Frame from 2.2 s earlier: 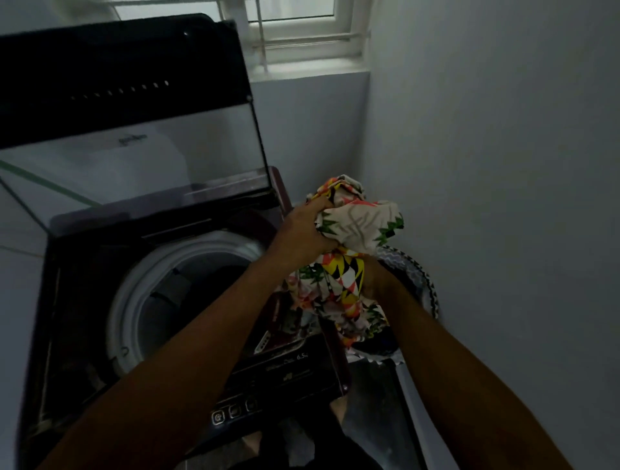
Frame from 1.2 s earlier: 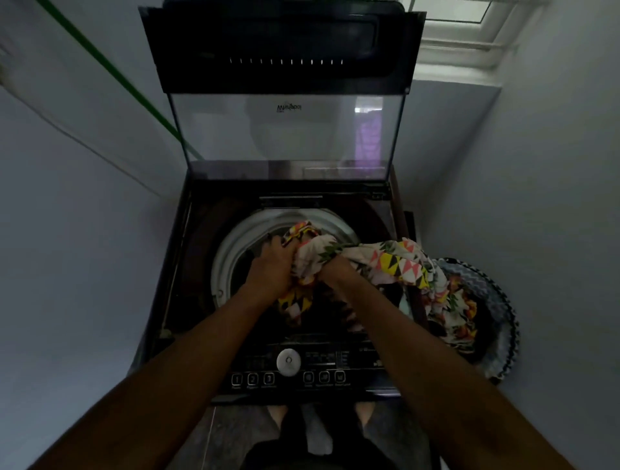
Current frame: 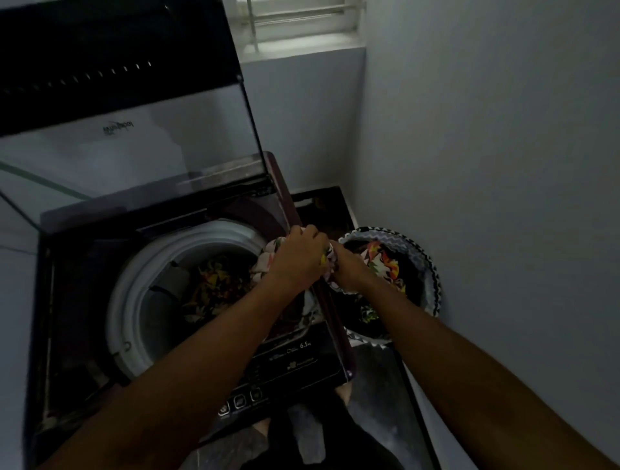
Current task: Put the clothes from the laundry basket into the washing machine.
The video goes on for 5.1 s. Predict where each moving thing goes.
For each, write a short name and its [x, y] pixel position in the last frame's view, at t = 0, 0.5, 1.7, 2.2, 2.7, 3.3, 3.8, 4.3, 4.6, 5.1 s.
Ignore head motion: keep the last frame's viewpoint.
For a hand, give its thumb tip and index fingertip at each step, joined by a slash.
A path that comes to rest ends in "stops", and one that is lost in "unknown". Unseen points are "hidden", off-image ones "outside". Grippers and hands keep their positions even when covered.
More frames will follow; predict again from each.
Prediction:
colorful patterned cloth: [327, 262] [283, 236] [293, 248] [296, 251] [306, 245] [295, 228] [270, 240] [274, 241] [248, 259] [213, 285]
left hand: [328, 263]/[322, 244] [280, 238]/[269, 222] [198, 279]/[196, 265] [274, 251]/[278, 236] [307, 252]/[308, 237] [288, 241]/[282, 235] [185, 256]/[188, 232] [186, 295]/[202, 274] [200, 284]/[210, 268] [181, 295]/[189, 290]
right hand: [322, 265]/[323, 246] [285, 229]/[289, 227] [211, 274]/[209, 264] [298, 241]/[298, 221] [328, 275]/[315, 244] [311, 231]/[299, 219] [203, 256]/[193, 250] [218, 262]/[217, 258] [257, 258]/[263, 255] [178, 288]/[176, 274]

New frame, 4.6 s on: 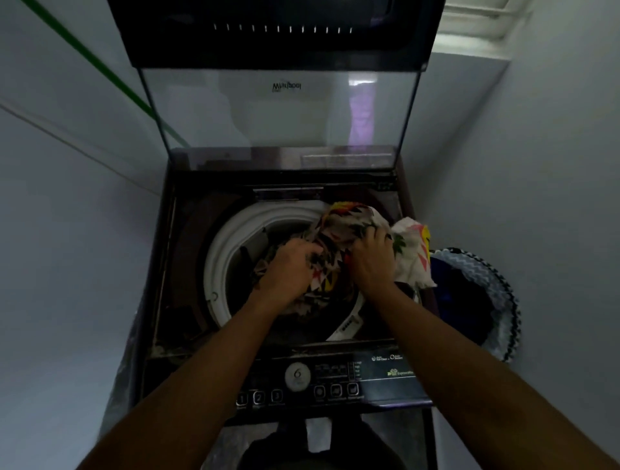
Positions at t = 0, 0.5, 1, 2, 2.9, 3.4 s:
colorful patterned cloth: [339, 247] [298, 262] [309, 260] [297, 255] stops
dark blue cloth: [463, 302] [463, 302] [463, 302] [463, 302] [437, 306] [431, 311]
left hand: [308, 261]/[319, 248] [281, 265]/[287, 262] [292, 264]/[294, 249] [400, 260]/[425, 248] [457, 295]/[459, 281] [455, 305]/[456, 292]
right hand: [360, 251]/[365, 250] [282, 258]/[278, 243] [285, 295]/[288, 282] [444, 248]/[437, 242] [466, 311]/[470, 305] [449, 327]/[454, 326]

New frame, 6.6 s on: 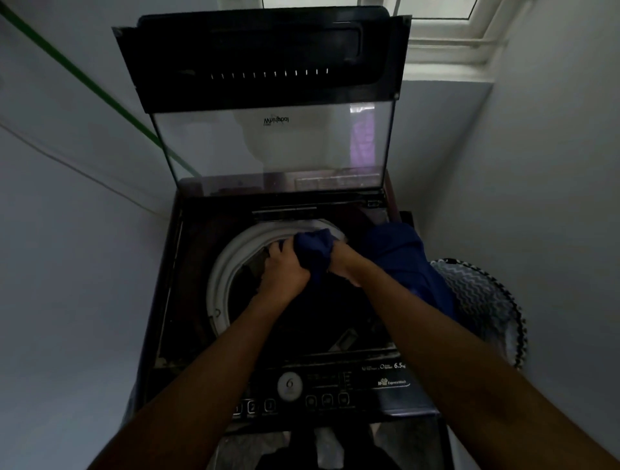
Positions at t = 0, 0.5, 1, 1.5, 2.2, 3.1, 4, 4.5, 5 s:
dark blue cloth: [378, 257] [401, 278] [412, 279] [418, 270] [396, 251] [384, 247] [384, 226] [384, 243] [305, 274]
left hand: [313, 257]/[298, 244] [410, 266]/[404, 249] [432, 293]/[436, 245] [435, 290]/[429, 229] [369, 243]/[349, 224] [324, 271]/[324, 243] [392, 271]/[393, 213] [329, 251]/[334, 216] [268, 301]/[272, 282]
right hand: [322, 260]/[318, 253] [412, 243]/[410, 223] [415, 301]/[433, 254] [450, 276]/[435, 268] [375, 231]/[358, 200] [335, 253]/[334, 250] [396, 235]/[395, 235] [349, 238]/[333, 220] [274, 290]/[271, 286]

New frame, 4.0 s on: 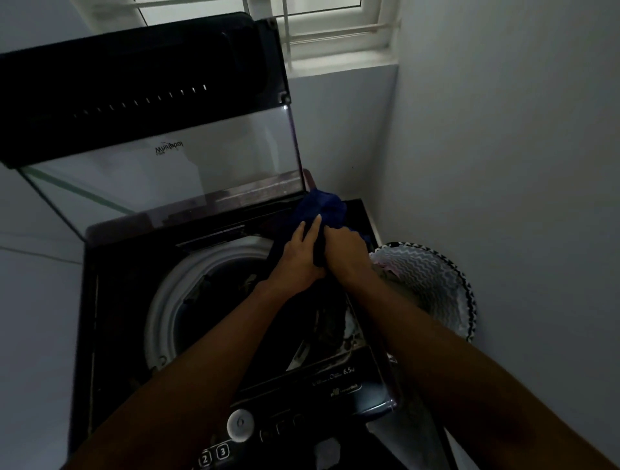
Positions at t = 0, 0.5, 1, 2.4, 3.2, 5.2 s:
dark blue cloth: [318, 228] [323, 245] [260, 290] [218, 314] stops
beige cloth: [399, 286] [399, 286] [399, 286] [399, 286] [399, 289] [324, 270]
left hand: [329, 274]/[317, 216] [259, 271]/[255, 234] [210, 336]/[213, 314] [373, 276]/[377, 272] [402, 293]/[391, 290] [274, 317]/[268, 303]
right hand: [325, 238]/[325, 237] [276, 253]/[256, 238] [217, 321]/[214, 317] [391, 267]/[384, 263] [399, 307]/[400, 301] [204, 278]/[204, 268]

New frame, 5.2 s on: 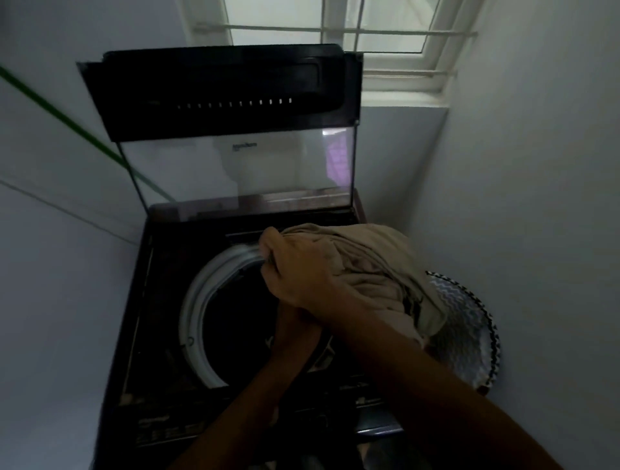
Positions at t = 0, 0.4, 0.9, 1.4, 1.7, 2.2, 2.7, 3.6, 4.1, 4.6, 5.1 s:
beige cloth: [373, 276] [366, 283] [374, 289] [392, 278] [350, 226] [294, 269] [319, 299] [342, 313] [382, 313] [338, 302] [314, 294]
left hand: [315, 314]/[309, 301] [296, 300]/[284, 265] [379, 273]/[369, 248] [398, 266]/[384, 223] [322, 260]/[310, 232] [242, 262]/[236, 232] [258, 298]/[261, 284] [392, 324]/[377, 265] [394, 337]/[383, 276] [329, 286]/[319, 269] [235, 316]/[225, 288]
right hand: [267, 262]/[271, 252] [278, 283]/[281, 285] [391, 252]/[397, 241] [422, 254]/[421, 237] [330, 216]/[321, 206] [247, 266]/[239, 255] [268, 296]/[269, 294] [366, 284]/[383, 259] [391, 325]/[390, 290] [329, 287]/[336, 274] [238, 300]/[241, 289]

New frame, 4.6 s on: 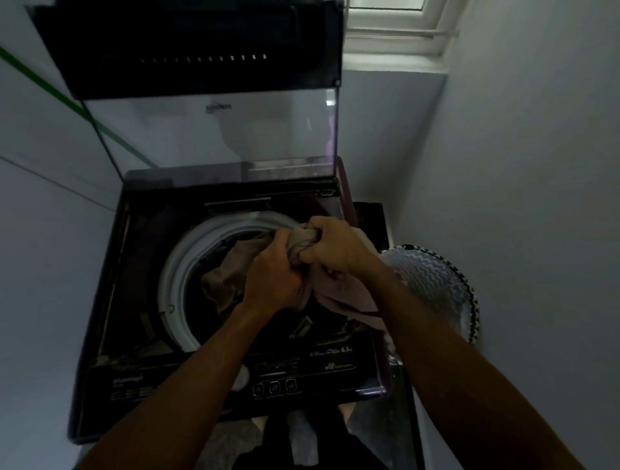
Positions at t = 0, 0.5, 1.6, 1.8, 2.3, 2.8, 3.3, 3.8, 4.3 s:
beige cloth: [310, 271] [292, 264] [288, 268] [298, 266] [312, 265] [309, 253] [244, 285] [248, 304] [254, 292]
left hand: [303, 256]/[295, 239] [212, 284]/[203, 257] [339, 286]/[334, 237] [363, 289]/[353, 219] [364, 295]/[362, 223] [296, 251]/[276, 220] [227, 281]/[209, 257] [254, 282]/[243, 261] [244, 261]/[233, 272]
right hand: [303, 257]/[310, 244] [214, 269]/[219, 258] [346, 245]/[344, 224] [344, 249]/[359, 226] [350, 247]/[367, 249] [297, 230]/[291, 227] [221, 281]/[234, 258] [242, 285]/[262, 258] [256, 285]/[266, 273]

